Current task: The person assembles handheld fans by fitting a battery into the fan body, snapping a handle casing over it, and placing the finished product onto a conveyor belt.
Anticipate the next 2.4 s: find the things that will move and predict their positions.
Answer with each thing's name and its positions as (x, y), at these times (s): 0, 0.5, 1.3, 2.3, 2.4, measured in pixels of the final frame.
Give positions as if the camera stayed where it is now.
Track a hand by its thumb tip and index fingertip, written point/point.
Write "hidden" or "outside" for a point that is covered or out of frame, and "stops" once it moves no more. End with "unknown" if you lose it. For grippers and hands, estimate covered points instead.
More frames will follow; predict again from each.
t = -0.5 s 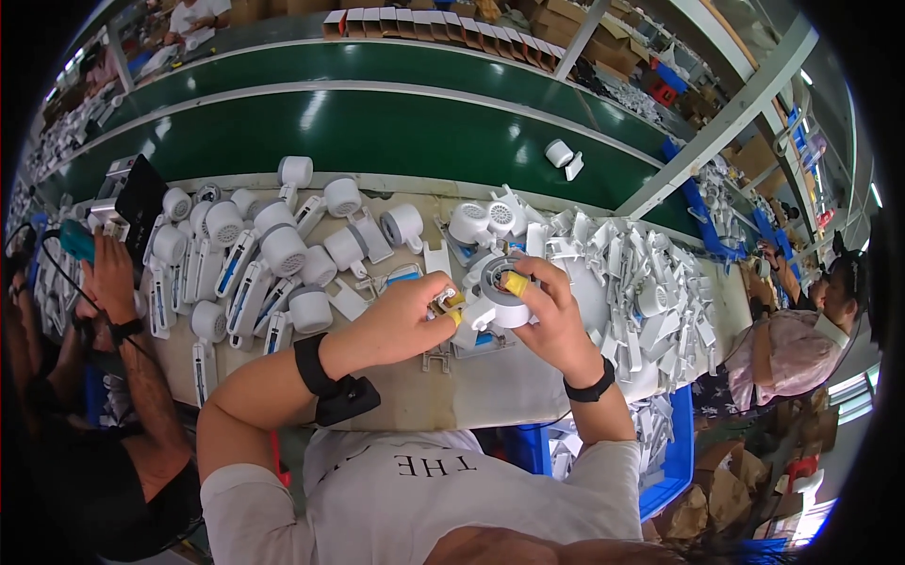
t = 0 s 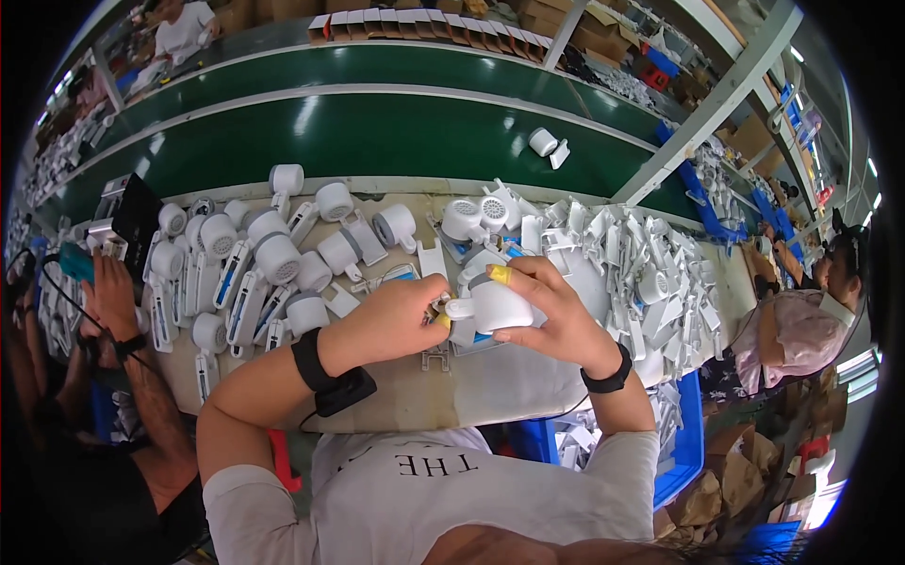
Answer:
white handheld fan with blue battery: (489, 305) (468, 328) (414, 246) (408, 247) (405, 247)
white handle casing: hidden hidden (569, 234) (477, 281) (478, 277)
left hand: (443, 327)/(444, 302) (436, 357)/(434, 334) (421, 268)/(431, 251) (428, 273)/(426, 242) (431, 273)/(428, 241)
right hand: (501, 338)/(498, 275) (481, 349)/(466, 293) (559, 248)/(563, 219) (480, 295)/(472, 283) (486, 296)/(477, 284)

